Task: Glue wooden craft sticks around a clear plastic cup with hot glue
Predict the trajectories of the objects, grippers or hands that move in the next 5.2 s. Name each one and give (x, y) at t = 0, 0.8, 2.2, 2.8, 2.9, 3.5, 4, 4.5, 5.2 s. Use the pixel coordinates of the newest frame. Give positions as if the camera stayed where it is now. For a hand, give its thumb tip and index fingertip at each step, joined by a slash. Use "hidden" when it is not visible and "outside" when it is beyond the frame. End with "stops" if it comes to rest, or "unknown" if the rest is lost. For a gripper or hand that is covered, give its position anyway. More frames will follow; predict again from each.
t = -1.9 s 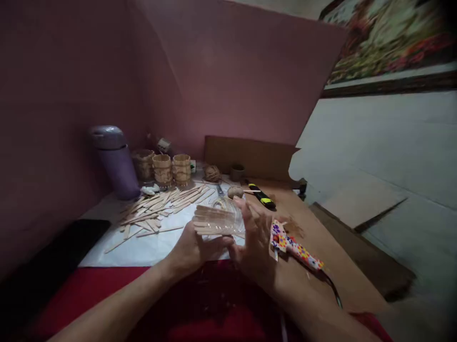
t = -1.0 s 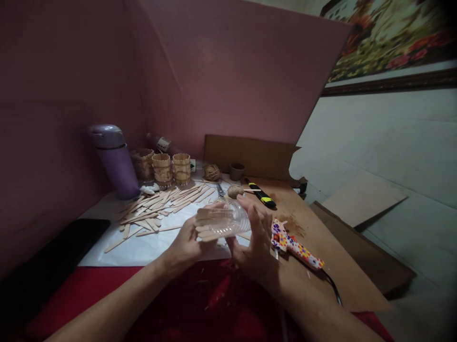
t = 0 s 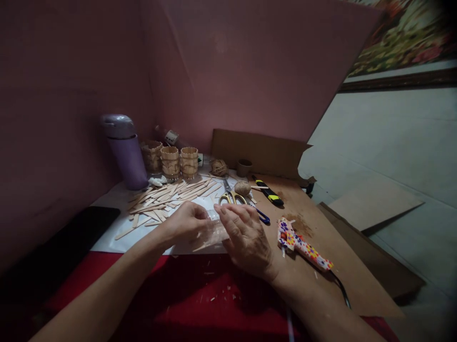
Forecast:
clear plastic cup with craft sticks glued on: (213, 231) (220, 224) (227, 207) (224, 204) (225, 205) (224, 208) (222, 204) (215, 201) (216, 200)
wooden craft stick: hidden hidden (231, 205) (229, 201) (229, 202) (228, 203) (224, 200) (219, 196) (220, 197)
left hand: (221, 224)/(206, 231) (203, 186)/(205, 197) (230, 211)/(235, 201) (225, 205)/(231, 206) (226, 206)/(231, 206) (226, 208)/(232, 204) (223, 204)/(231, 206) (220, 203)/(221, 197) (220, 198)/(223, 197)
right hand: (228, 230)/(219, 208) (229, 228)/(243, 197) (236, 212)/(240, 186) (236, 200)/(235, 190) (236, 200)/(234, 190) (236, 202)/(232, 193) (238, 206)/(231, 198) (230, 218)/(224, 204) (228, 221)/(230, 197)

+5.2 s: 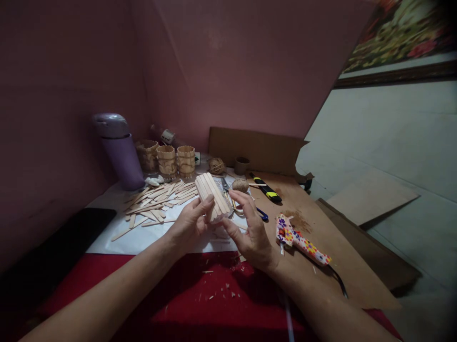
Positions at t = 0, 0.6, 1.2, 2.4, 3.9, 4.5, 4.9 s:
clear plastic cup with craft sticks glued on: (213, 199) (212, 200) (216, 207) (191, 184) (215, 199) (219, 202) (217, 205)
wooden craft stick: (216, 195) (219, 195) (226, 209) (232, 223) hidden hidden hidden
right hand: (225, 219)/(227, 195) (229, 220)/(222, 212) (243, 209)/(237, 205) (243, 192)/(244, 195) (229, 226)/(220, 221) (228, 222)/(220, 211) (228, 225)/(219, 218)

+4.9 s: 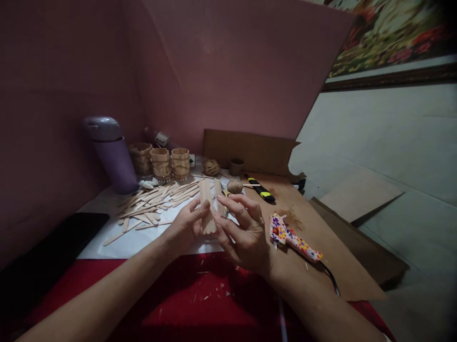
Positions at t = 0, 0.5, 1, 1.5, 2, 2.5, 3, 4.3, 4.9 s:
clear plastic cup with craft sticks glued on: (211, 206) (207, 201) (208, 202) (206, 200) (205, 200) (209, 202) (207, 200) (220, 216) (220, 217)
left hand: (212, 202)/(217, 198) (205, 193)/(215, 194) (210, 197)/(214, 195) (206, 193)/(211, 193) (208, 196)/(211, 192) (212, 202)/(212, 195) (208, 194)/(211, 194) (223, 215)/(219, 196) (223, 216)/(219, 198)
right hand: (221, 225)/(212, 218) (221, 225)/(212, 215) (219, 222)/(214, 225) (230, 223)/(228, 226) (223, 223)/(216, 220) (220, 224)/(215, 226) (236, 226)/(231, 231) (233, 217)/(224, 204) (230, 216)/(223, 212)

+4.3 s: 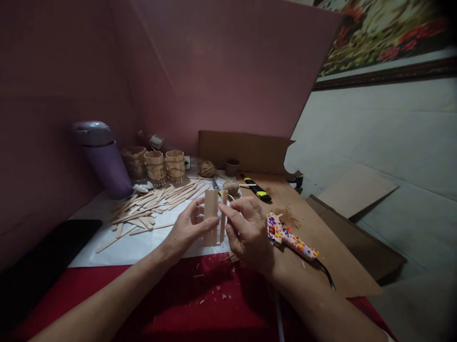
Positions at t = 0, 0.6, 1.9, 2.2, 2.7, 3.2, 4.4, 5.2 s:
clear plastic cup with craft sticks glued on: (214, 218) (215, 219) (214, 219) (214, 219) (210, 213) (212, 215) (206, 205) (211, 213)
left hand: (218, 217)/(214, 198) (218, 218)/(214, 200) (219, 220)/(214, 200) (220, 218)/(215, 200) (213, 209)/(215, 201) (213, 210)/(214, 202) (204, 199)/(210, 200) (211, 209)/(212, 199)
right hand: (227, 218)/(218, 205) (224, 218)/(217, 214) (223, 215)/(222, 217) (225, 214)/(223, 218) (225, 226)/(221, 232) (229, 216)/(223, 214) (230, 222)/(229, 226) (222, 221)/(212, 213)

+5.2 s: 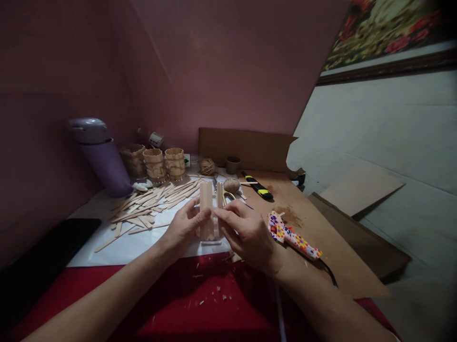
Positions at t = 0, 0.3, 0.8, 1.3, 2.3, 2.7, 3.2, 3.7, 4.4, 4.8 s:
clear plastic cup with craft sticks glued on: (211, 212) (211, 214) (209, 211) (209, 208) (210, 210) (205, 204) (206, 205) (208, 208) (198, 200) (203, 204)
left hand: (210, 208)/(212, 198) (213, 211)/(214, 199) (212, 207)/(214, 200) (208, 204)/(213, 205) (212, 204)/(213, 202) (203, 197)/(206, 200) (207, 202)/(209, 199) (211, 204)/(211, 196) (198, 190)/(205, 192) (205, 197)/(205, 203)
right hand: (222, 220)/(211, 212) (221, 222)/(211, 220) (225, 227)/(219, 234) (225, 220)/(211, 210) (219, 218)/(215, 224) (245, 193)/(243, 201) (219, 221)/(210, 214) (216, 221)/(214, 222) (242, 199)/(232, 193) (217, 226)/(208, 224)

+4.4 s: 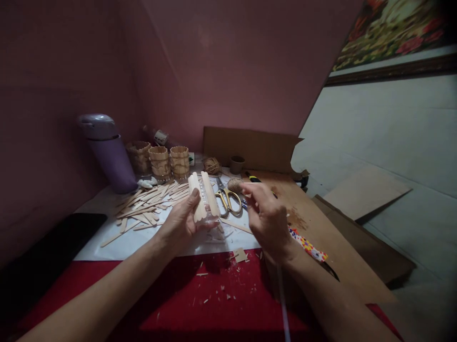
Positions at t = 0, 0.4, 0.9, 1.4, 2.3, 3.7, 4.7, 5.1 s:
clear plastic cup with craft sticks glued on: (204, 199) (209, 203) (208, 204) (206, 200) (188, 197) (204, 194) stops
wooden craft stick: (236, 226) hidden hidden hidden (214, 217) (202, 212) (207, 210) (208, 209)
left hand: (204, 189)/(210, 191) (211, 196)/(211, 202) (212, 198)/(210, 204) (208, 193)/(213, 198) (193, 192)/(174, 189) (214, 200)/(210, 215) (215, 202)/(209, 216) (211, 200)/(209, 218)
right hand: (248, 199)/(238, 193) (223, 225)/(214, 222) (219, 226)/(216, 230) (230, 221)/(227, 226) (225, 220)/(225, 221) (214, 226)/(215, 240) (217, 221)/(226, 237) (218, 218)/(226, 234)

